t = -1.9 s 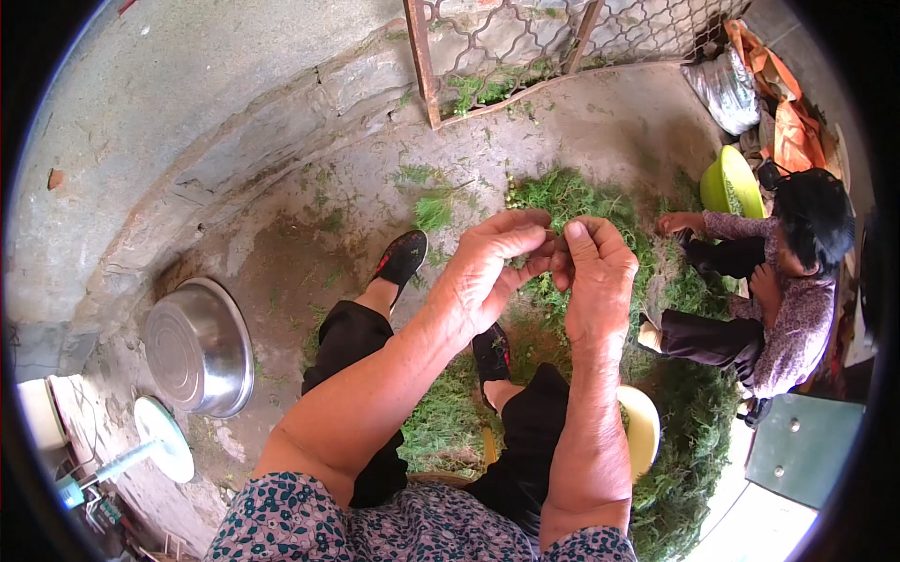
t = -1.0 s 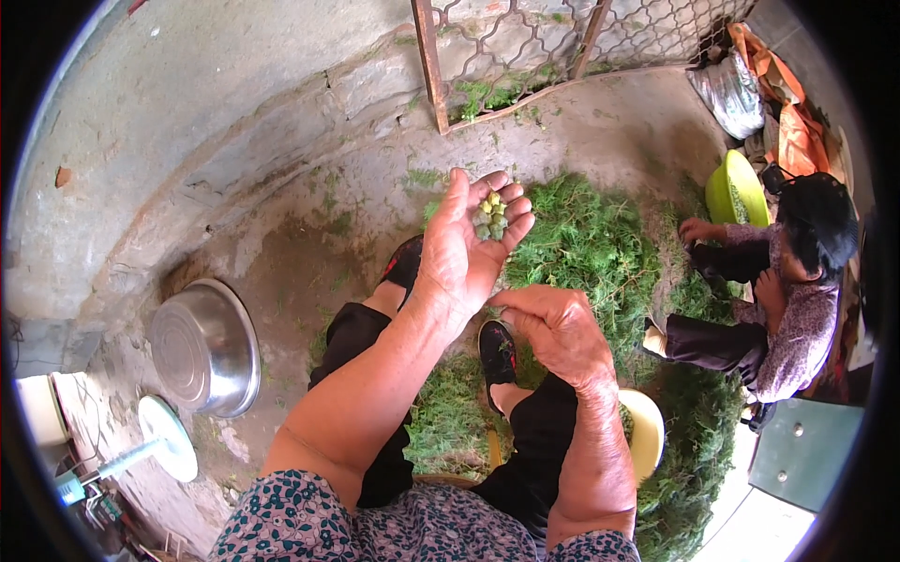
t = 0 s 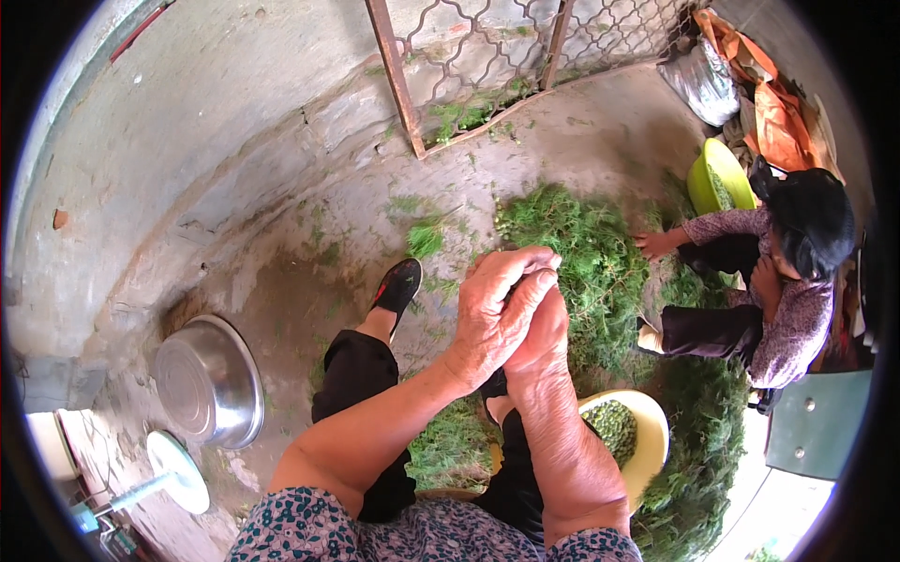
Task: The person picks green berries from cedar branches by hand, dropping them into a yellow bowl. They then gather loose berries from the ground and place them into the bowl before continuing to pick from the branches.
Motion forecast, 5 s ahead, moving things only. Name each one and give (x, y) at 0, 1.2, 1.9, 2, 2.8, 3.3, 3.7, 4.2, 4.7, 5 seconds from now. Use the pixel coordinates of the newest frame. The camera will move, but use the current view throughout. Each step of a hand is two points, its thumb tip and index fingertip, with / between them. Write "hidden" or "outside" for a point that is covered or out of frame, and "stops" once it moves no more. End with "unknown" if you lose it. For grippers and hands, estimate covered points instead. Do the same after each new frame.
handful of green berries: (517, 292) (518, 288) (511, 292) (509, 294) (499, 295) (498, 295) (497, 294) (496, 293) (492, 293) (487, 286)
left hand: (544, 276)/(548, 258) (520, 245)/(526, 240) (523, 255)/(530, 253) (522, 255)/(529, 251) (512, 255)/(521, 254) (512, 253)/(520, 253) (510, 251)/(518, 251) (510, 252)/(516, 252) (506, 252)/(513, 251) (502, 247)/(511, 249)
right hand: (551, 272)/(554, 262) (547, 251)/(518, 248) (532, 257)/(508, 252) (531, 257)/(506, 252) (524, 257)/(502, 252) (526, 256)/(503, 249) (523, 254)/(501, 249) (523, 255)/(501, 250) (521, 254)/(499, 250) (517, 250)/(499, 246)

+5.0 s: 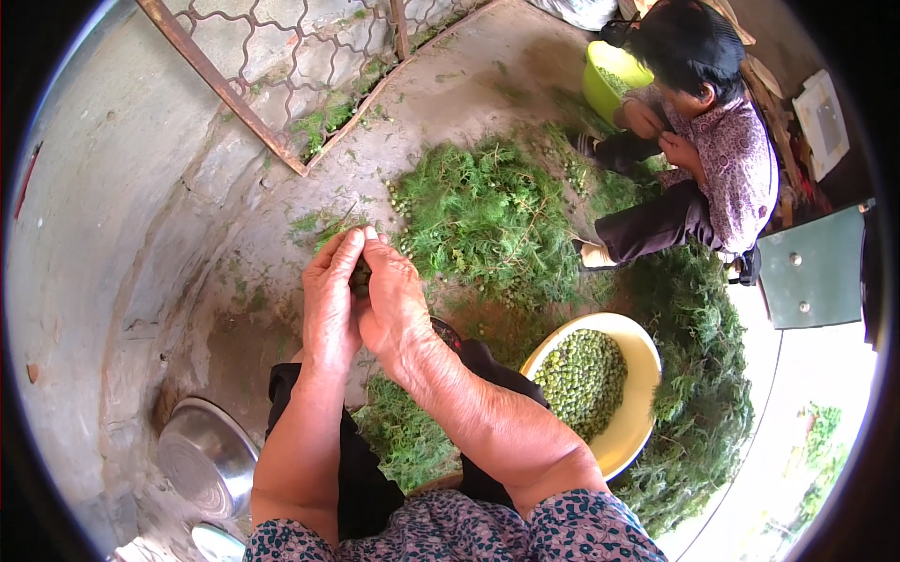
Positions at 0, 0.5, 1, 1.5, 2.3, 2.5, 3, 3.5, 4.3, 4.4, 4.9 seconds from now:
handful of green berries: (360, 277) (362, 276) (360, 277) (357, 276) (356, 277) (366, 278) (356, 275) (363, 279) (565, 288) (599, 316) hidden
left hand: (356, 234)/(369, 231) (355, 232)/(368, 230) (353, 234)/(365, 231) (354, 232)/(365, 230) (353, 231)/(363, 227) (362, 232)/(371, 227) (352, 231)/(362, 224) (356, 231)/(367, 225) (292, 308)/(311, 295) (279, 338)/(290, 318) (288, 395)/(290, 378)
right hand: (377, 230)/(359, 233) (377, 227)/(357, 231) (374, 229)/(356, 230) (375, 233)/(355, 232) (373, 229)/(354, 230) (383, 231)/(362, 232) (373, 229)/(352, 231) (376, 232)/(358, 227) (592, 253)/(570, 264) (623, 291)/(606, 298) (625, 390)/(620, 397)

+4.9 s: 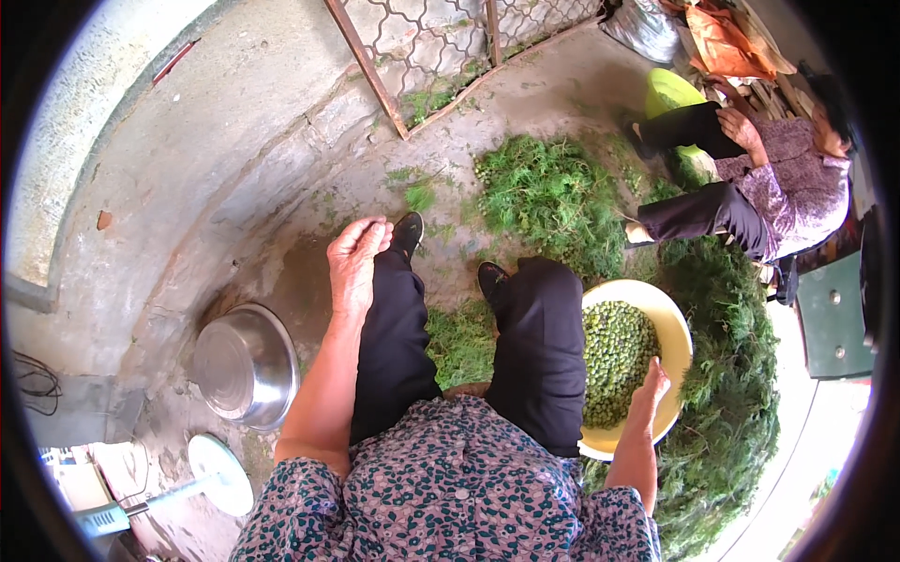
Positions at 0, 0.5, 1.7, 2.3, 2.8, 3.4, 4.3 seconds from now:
small handful of green berries: hidden hidden hidden (546, 310) (546, 311) (558, 306) (534, 182)
left hand: (377, 226)/(382, 219) (494, 164)/(497, 165) (477, 135)/(488, 142) (480, 137)/(492, 146) (481, 139)/(493, 147) (481, 138)/(495, 146) (517, 155)/(536, 172)
right hand: (655, 356)/(650, 362) (571, 328)/(566, 328) (541, 323)/(545, 320) (538, 307)/(549, 305) (538, 306)/(548, 306) (554, 306)/(563, 305) (536, 193)/(539, 168)

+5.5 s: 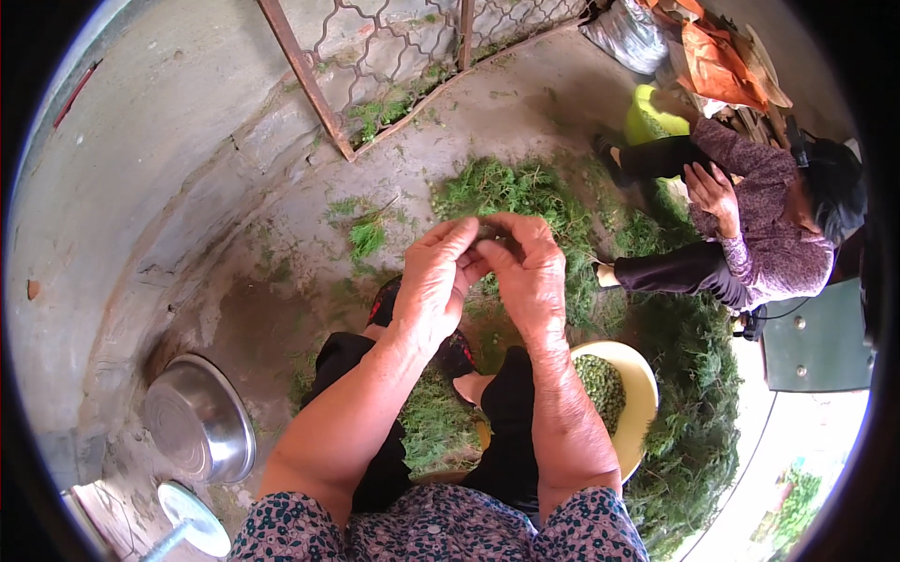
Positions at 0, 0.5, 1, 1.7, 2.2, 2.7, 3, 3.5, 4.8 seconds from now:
small handful of green berries: (485, 236) (492, 241) (512, 238) (487, 241) (486, 242) (414, 210) (496, 248) (492, 248) hidden
left hand: (467, 219)/(484, 221) (476, 206)/(504, 223) (505, 225)/(519, 228) (479, 216)/(494, 214) (475, 214)/(485, 210) (388, 174)/(413, 176) (496, 209)/(511, 214) (482, 194)/(508, 190) (404, 194)/(429, 194)
right hand: (494, 248)/(498, 221) (507, 253)/(503, 222) (514, 234)/(515, 223) (502, 226)/(505, 220) (506, 221)/(510, 214) (471, 240)/(469, 232) (521, 209)/(486, 222) (512, 216)/(496, 223) (523, 350)/(522, 347)

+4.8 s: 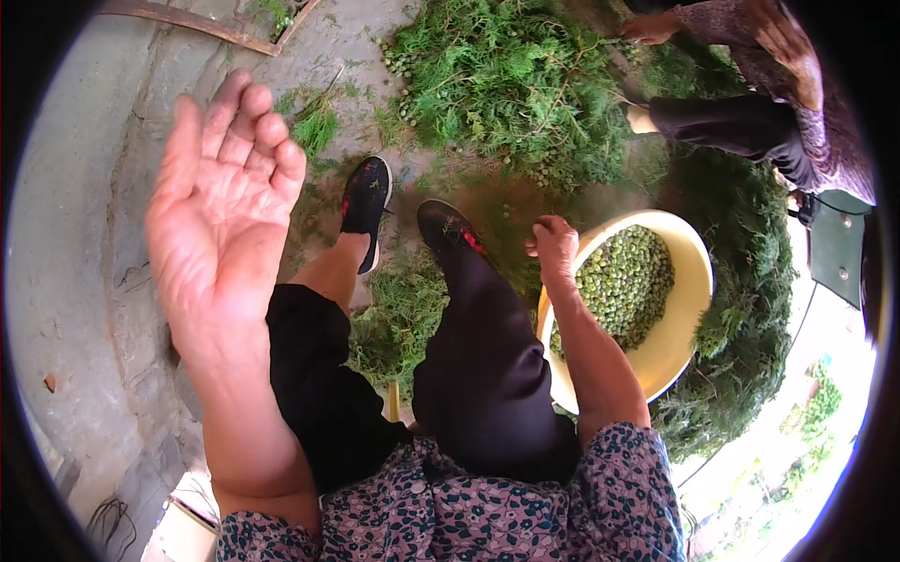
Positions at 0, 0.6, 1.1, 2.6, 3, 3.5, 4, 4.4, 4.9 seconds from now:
left hand: (177, 115)/(241, 79) (168, 143)/(226, 101) (167, 149)/(223, 107) (195, 135)/(246, 103) (195, 140)/(244, 112) (179, 153)/(231, 130) (174, 164)/(223, 140) (175, 167)/(226, 138) (195, 155)/(247, 125)
right hand: (535, 225)/(533, 220) (506, 218)/(514, 216) (505, 213)/(511, 207) (513, 209)/(519, 207) (510, 177)/(513, 172) (476, 164)/(477, 155) (480, 163)/(479, 160) (465, 188)/(467, 175) (607, 237)/(615, 227)

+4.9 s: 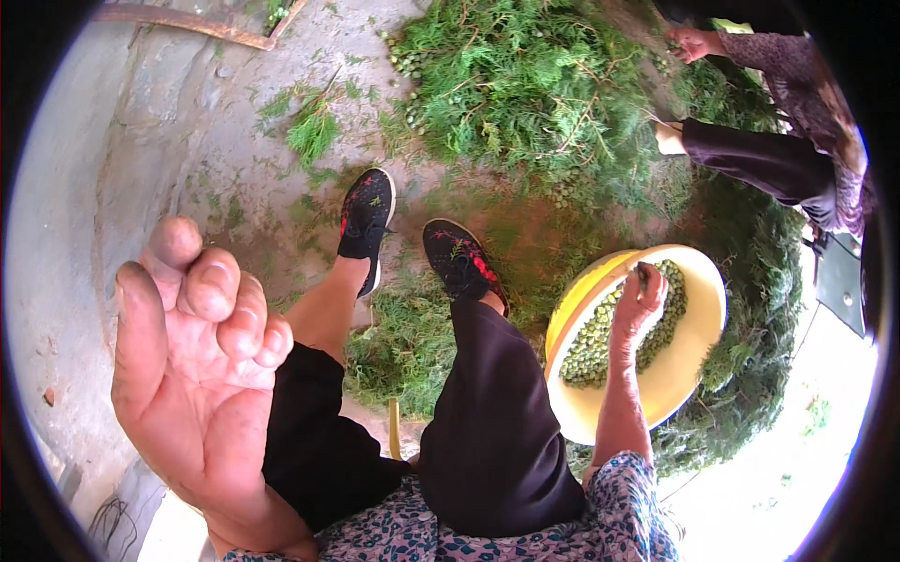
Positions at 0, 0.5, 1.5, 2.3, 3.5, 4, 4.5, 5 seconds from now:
small cedar sprig with berries: hidden (506, 179) (506, 179) (541, 177) (520, 544) (635, 489) (650, 493) (574, 507)
left hand: (122, 277)/(178, 225) (118, 269)/(188, 216) (135, 270)/(201, 231) (393, 239)/(423, 204) outside/(541, 544) (630, 509)/(631, 495) (636, 513)/(632, 501) (562, 522)/(565, 512)
right hand: (630, 273)/(639, 262) (582, 215)/(600, 205) (491, 197)/(515, 199) (540, 195)/(541, 190) outside/(566, 547) (684, 505)/(687, 476) (713, 501)/(709, 492) (632, 509)/(627, 498)

